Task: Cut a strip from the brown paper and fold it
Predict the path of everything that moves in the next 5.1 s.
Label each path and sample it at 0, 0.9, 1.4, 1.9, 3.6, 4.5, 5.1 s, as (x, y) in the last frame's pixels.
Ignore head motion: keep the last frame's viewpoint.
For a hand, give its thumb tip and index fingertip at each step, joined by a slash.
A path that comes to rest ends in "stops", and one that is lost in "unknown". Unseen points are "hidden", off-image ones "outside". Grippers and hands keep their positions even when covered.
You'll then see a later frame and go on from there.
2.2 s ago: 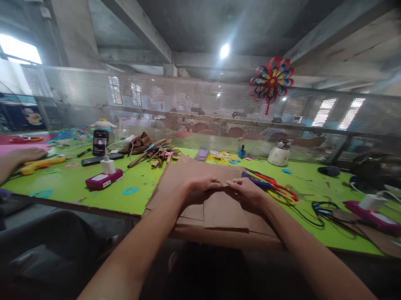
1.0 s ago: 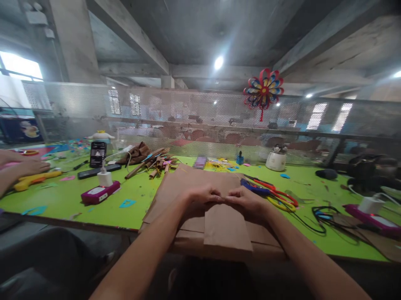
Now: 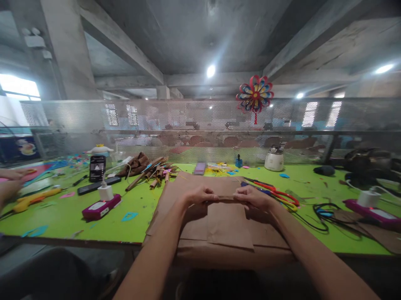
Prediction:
brown paper strip: (228, 221) (226, 203) (224, 222) (232, 226) (233, 224) (230, 222) (228, 221)
left hand: (221, 200)/(211, 204) (228, 201)/(229, 206) (219, 185)/(220, 191) (224, 207)/(225, 207) (218, 209)/(218, 209) (223, 198)/(222, 206) (226, 200)/(226, 205)
right hand: (235, 197)/(240, 203) (234, 199)/(232, 200) (230, 202)/(231, 205) (227, 206)/(227, 209) (244, 209)/(241, 211) (235, 196)/(233, 199) (233, 197)/(229, 195)

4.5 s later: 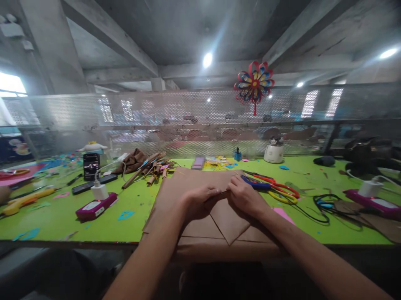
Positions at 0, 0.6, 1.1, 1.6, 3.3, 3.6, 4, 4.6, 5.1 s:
brown paper strip: (229, 217) (227, 216) (229, 218) (230, 218) (235, 213) (236, 213) (230, 211) (230, 206) (230, 213)
right hand: (234, 191)/(231, 194) (232, 192)/(228, 190) (230, 195)/(237, 200) (230, 198)/(231, 202) (233, 193)/(241, 199) (237, 190)/(242, 195) (237, 193)/(241, 197) (238, 184)/(231, 181) (234, 195)/(231, 194)

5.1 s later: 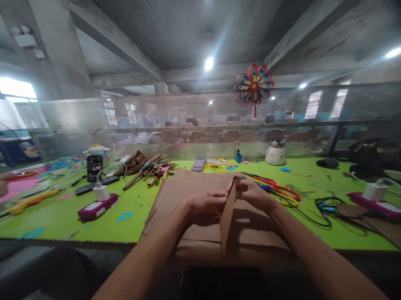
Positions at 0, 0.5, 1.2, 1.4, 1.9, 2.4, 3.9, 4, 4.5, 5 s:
right hand: (232, 197)/(229, 196) (228, 196)/(226, 200) (226, 201)/(226, 202) (227, 201)/(226, 202) (226, 203)/(225, 204) (227, 202)/(230, 203) stops

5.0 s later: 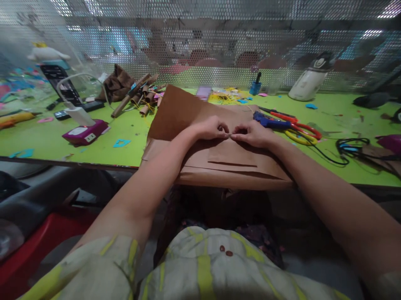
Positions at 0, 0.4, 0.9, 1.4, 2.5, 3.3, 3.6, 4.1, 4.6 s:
brown paper strip: (232, 152) (231, 152) (228, 154) (228, 152) (227, 152) (218, 150) (214, 150) (223, 147) (229, 140)
left hand: (228, 137)/(228, 135) (227, 137)/(227, 136) (222, 138)/(224, 140) (213, 138)/(219, 139) (212, 141)/(217, 141) (220, 126)/(214, 136) (220, 129)/(212, 135) (222, 127)/(222, 132) (221, 125)/(223, 130)
right hand: (231, 137)/(233, 139) (231, 137)/(233, 140) (228, 137)/(228, 140) (237, 138)/(234, 142) (237, 141)/(235, 142) (234, 135)/(229, 133) (228, 135)/(227, 134) (227, 127)/(229, 135) (231, 122)/(230, 131)

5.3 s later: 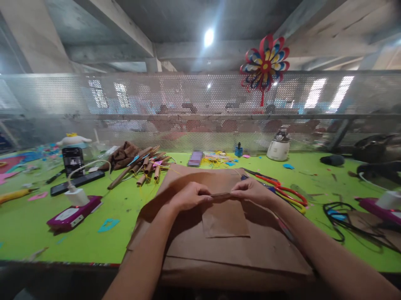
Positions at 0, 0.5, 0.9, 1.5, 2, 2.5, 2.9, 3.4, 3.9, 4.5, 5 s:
brown paper strip: (225, 216) (226, 219) (228, 223) (232, 225) (240, 232) (217, 221) (218, 229) (220, 227) (220, 226) (220, 228) (213, 226)
left hand: (211, 200)/(213, 202) (212, 202)/(209, 206) (217, 204)/(216, 208) (218, 206)/(213, 210) (221, 207)/(219, 212) (214, 187)/(216, 192) (218, 205)/(217, 205) (214, 209)/(214, 209) (203, 212)/(212, 211) (211, 213)/(214, 214) (215, 199)/(206, 209)
right hand: (231, 194)/(233, 199) (233, 196)/(234, 202) (224, 206)/(224, 208) (227, 204)/(231, 210) (233, 215)/(222, 203) (229, 207)/(229, 209) (224, 210)/(222, 213) (223, 209)/(222, 212) (230, 212)/(231, 214) (232, 214)/(231, 217) (228, 211)/(228, 213)

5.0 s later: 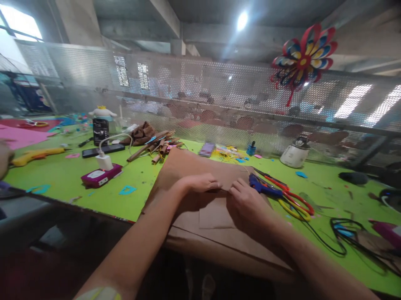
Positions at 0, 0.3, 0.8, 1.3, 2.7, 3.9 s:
brown paper strip: (216, 211) (219, 210) (222, 209) (225, 207) (227, 209) (230, 206)
left hand: (222, 188)/(212, 195) (223, 189)/(214, 195) (225, 192)/(222, 196) (226, 192)/(226, 193) (214, 192)/(213, 195) (230, 190)/(235, 195)
right hand: (232, 201)/(231, 202) (234, 196)/(231, 198) (231, 191)/(232, 198) unknown

